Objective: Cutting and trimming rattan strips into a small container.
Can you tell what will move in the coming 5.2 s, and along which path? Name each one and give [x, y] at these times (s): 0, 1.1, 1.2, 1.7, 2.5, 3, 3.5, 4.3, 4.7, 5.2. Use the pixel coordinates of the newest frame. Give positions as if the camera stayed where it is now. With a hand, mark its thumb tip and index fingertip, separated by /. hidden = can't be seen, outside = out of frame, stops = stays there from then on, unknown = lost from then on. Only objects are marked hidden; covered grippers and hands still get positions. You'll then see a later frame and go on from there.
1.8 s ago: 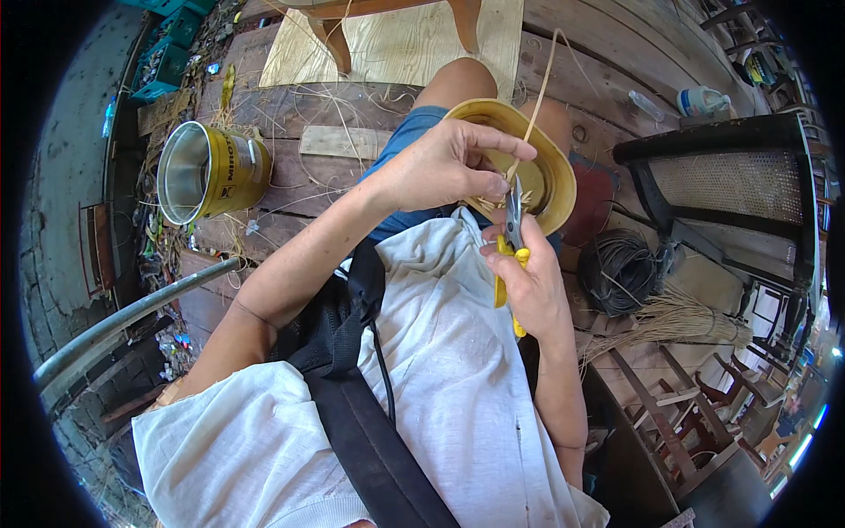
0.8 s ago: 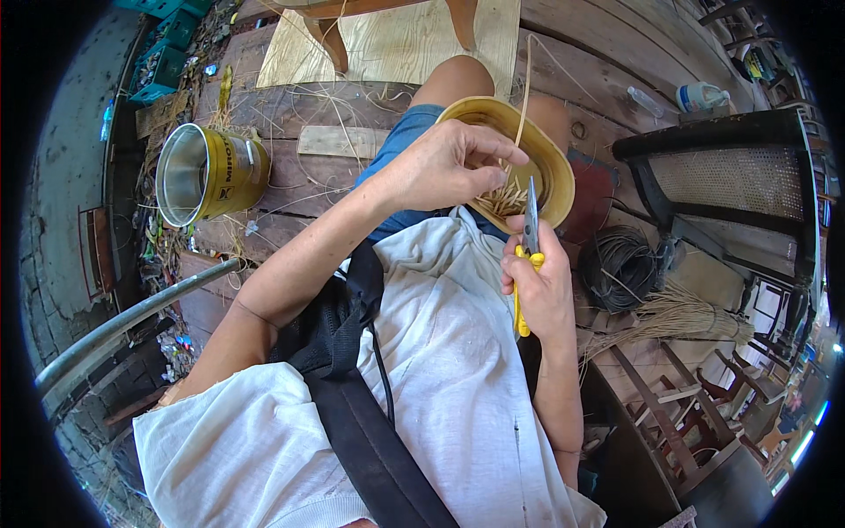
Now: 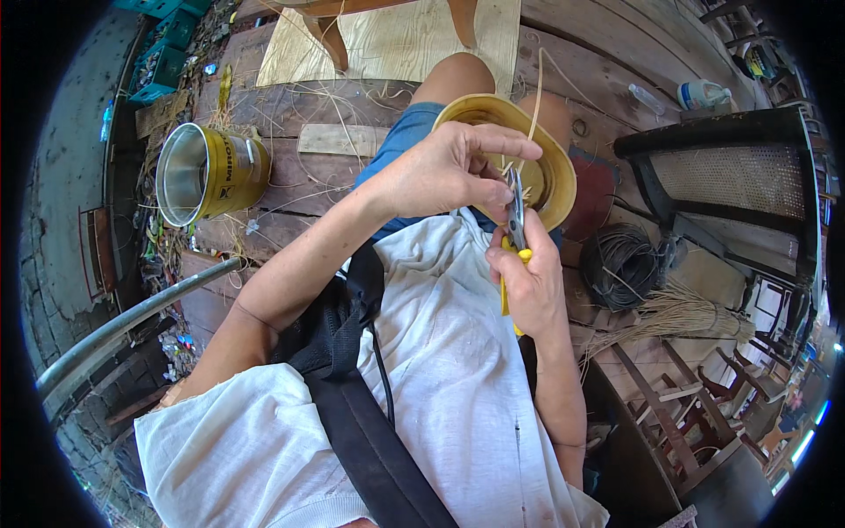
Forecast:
yellow-handled cutting pliers: [516, 242] [516, 240] [522, 242] [519, 244] [517, 237] [540, 240] [663, 2] outside [586, 188] [514, 207]
long thin rattan strip: [539, 94] [537, 89] [536, 79] [537, 89] [543, 93] [535, 69] [590, 25] [581, 39] [561, 49] [541, 65]
left hand: [504, 193]/[539, 156] [503, 190]/[536, 159] [506, 187]/[539, 157] [501, 177]/[525, 160] [505, 190]/[538, 153] [494, 161]/[523, 140] [473, 156]/[491, 150] [463, 148]/[483, 133] [508, 143]/[527, 122] [505, 159]/[527, 124]
right hand: [495, 251]/[495, 228] [498, 250]/[493, 221] [503, 251]/[498, 232] [502, 257]/[499, 224] [505, 251]/[500, 217] [518, 242]/[516, 229] outside [586, 3]/outside [557, 183]/[554, 168] [492, 213]/[503, 195]

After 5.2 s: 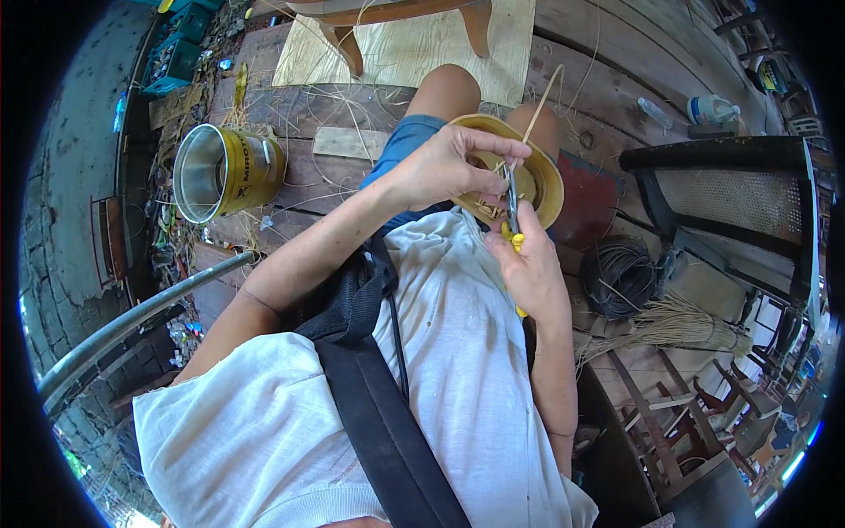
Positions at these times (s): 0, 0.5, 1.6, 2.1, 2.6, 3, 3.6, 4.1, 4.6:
yellow-handled cutting pliers: [512, 228] [515, 232] [519, 225] [532, 244] [518, 232] [523, 235] [519, 236] [517, 232] [532, 247]
long thin rattan strip: [544, 98] [549, 106] [564, 99] [564, 92] [560, 97] [540, 94] [556, 96] [553, 98] [573, 119]
left hand: [506, 186]/[528, 153] [505, 193]/[532, 162] [513, 185]/[537, 155] [511, 187]/[531, 156] [511, 186]/[533, 164] [511, 191]/[534, 163] [509, 185]/[529, 167] [506, 190]/[531, 162] [508, 181]/[524, 170]
right hand: [492, 234]/[503, 217] [493, 237]/[500, 210] [495, 228]/[505, 209] [509, 249]/[513, 229] [496, 242]/[502, 220] [495, 239]/[503, 222] [498, 244]/[503, 220] [496, 238]/[501, 213] [511, 252]/[513, 226]

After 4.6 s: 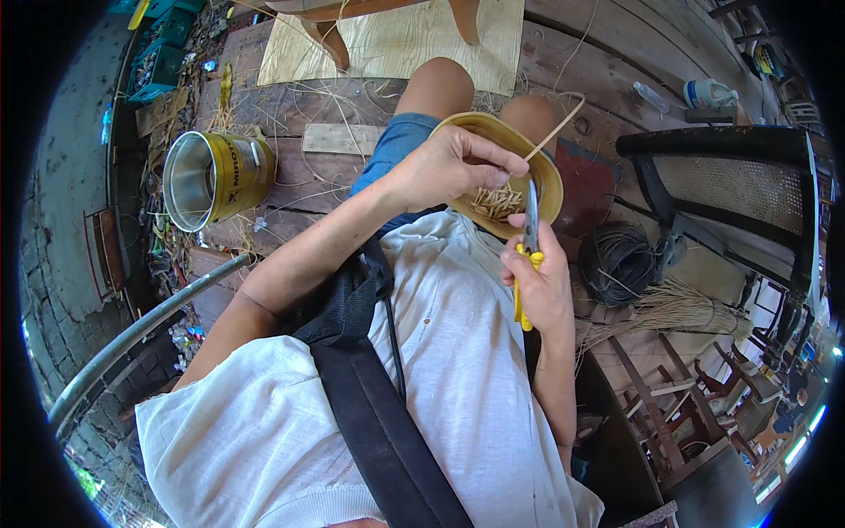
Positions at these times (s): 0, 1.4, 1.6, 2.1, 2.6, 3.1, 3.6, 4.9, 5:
yellow-handled cutting pliers: [529, 247] [517, 242] [515, 232] [530, 249] [514, 235] [524, 242] [514, 241] stops
long thin rattan strip: [570, 115] [550, 105] [547, 102] [554, 111] [548, 104] [544, 101] [542, 101] [542, 98] [535, 94]
right hand: [508, 254]/[510, 225] [500, 251]/[503, 224] [495, 242]/[503, 222] [510, 257]/[513, 235] [495, 245]/[500, 225] [504, 248]/[505, 225] [496, 249]/[500, 225] [502, 254]/[501, 217] [497, 249]/[498, 213]

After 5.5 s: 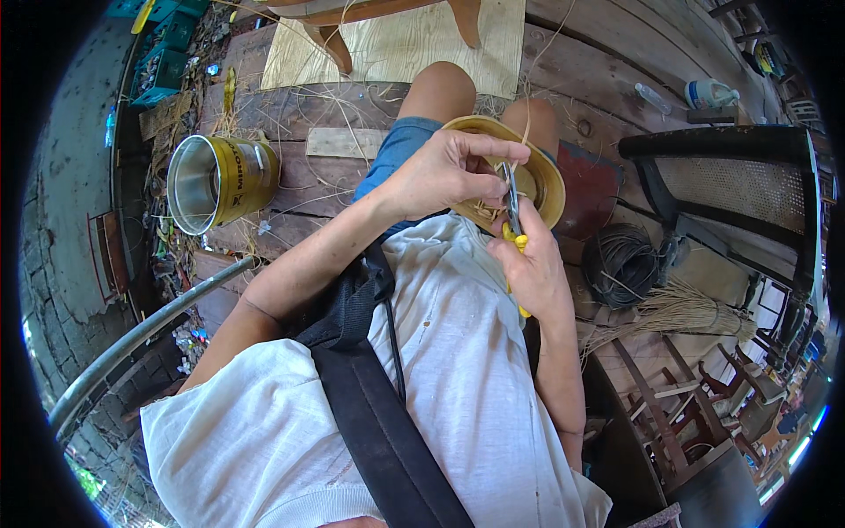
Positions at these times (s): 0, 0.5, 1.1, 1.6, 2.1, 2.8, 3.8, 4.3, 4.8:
yellow-handled cutting pliers: [514, 228] [530, 252] [514, 233] [534, 255] [514, 241] [533, 257] [532, 250] [522, 248] [517, 235]
long thin rattan strip: [528, 96] [530, 102] [532, 96] [529, 98] [529, 96] [532, 102] [534, 95] [534, 95] [545, 91]
right hand: [498, 240]/[500, 214] [514, 259]/[514, 235] [496, 243]/[501, 213] [517, 264]/[516, 237] [498, 253]/[497, 222] [516, 266]/[515, 240] [516, 261]/[513, 232] [510, 262]/[505, 228] [501, 248]/[502, 216]

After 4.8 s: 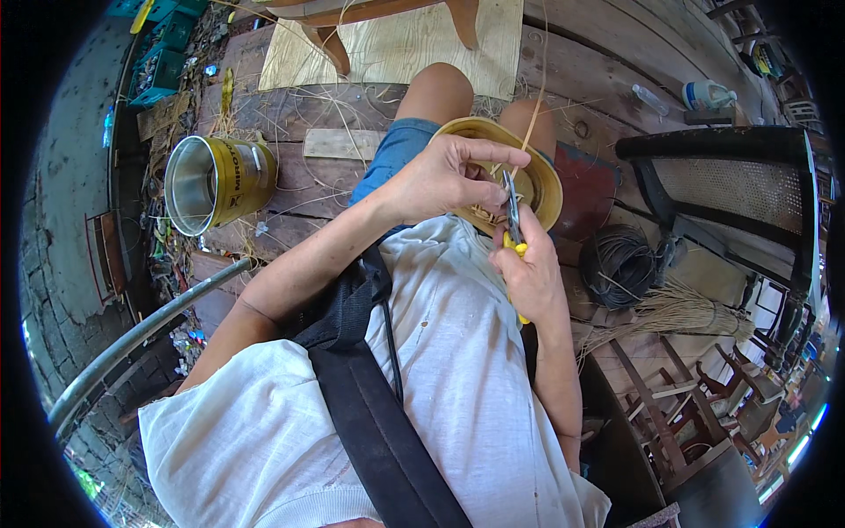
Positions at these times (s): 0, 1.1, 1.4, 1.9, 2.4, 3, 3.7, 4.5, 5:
yellow-handled cutting pliers: [514, 236] [510, 235] [524, 250] [511, 238] [537, 247] [541, 248] [512, 236] stops
long thin rattan strip: [541, 92] [534, 94] [524, 99] [544, 94] [532, 134] [532, 113] [528, 95] [542, 89] [534, 88]
left hand: [500, 195]/[523, 163] [499, 200]/[523, 161] [500, 197]/[521, 164] [499, 196]/[520, 169] [517, 205]/[538, 167] [515, 192]/[537, 162] [499, 200]/[523, 162] stops
right hand: [498, 249]/[498, 217] [494, 247]/[495, 213] [508, 263]/[504, 232] [497, 253]/[495, 221] [515, 257]/[516, 223] [511, 257]/[521, 220] [495, 252]/[498, 228] stops

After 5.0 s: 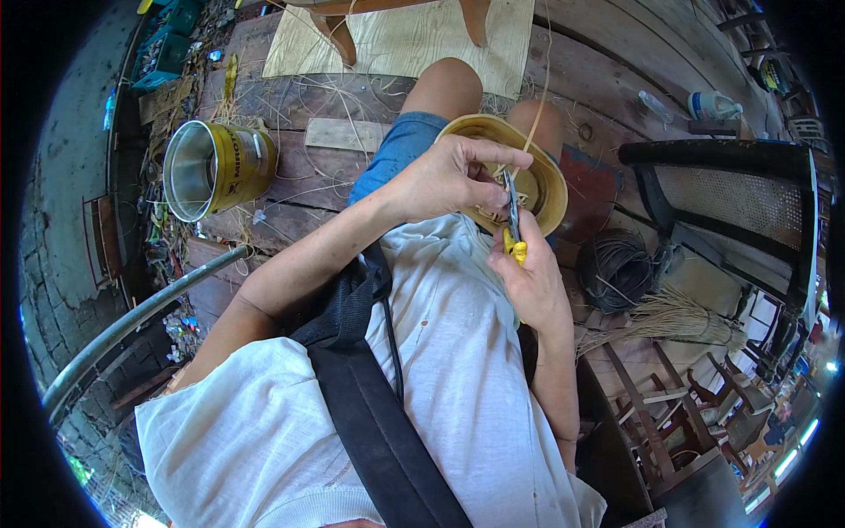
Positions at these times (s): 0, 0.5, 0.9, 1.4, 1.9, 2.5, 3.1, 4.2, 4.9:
yellow-handled cutting pliers: [514, 236] [528, 257] [515, 245] [514, 240] [543, 251] [521, 246] [513, 236] [513, 236] [537, 251]
long thin rattan strip: [545, 88] [535, 103] [551, 90] [550, 88] [534, 97] [558, 91] [547, 89] [551, 90] [541, 91]
right hand: [496, 254]/[501, 222] [506, 270]/[511, 240] [497, 263]/[499, 225] [492, 254]/[498, 226] [521, 264]/[523, 227] [502, 262]/[505, 226] [496, 254]/[499, 222] [494, 254]/[501, 219] [517, 266]/[518, 229]

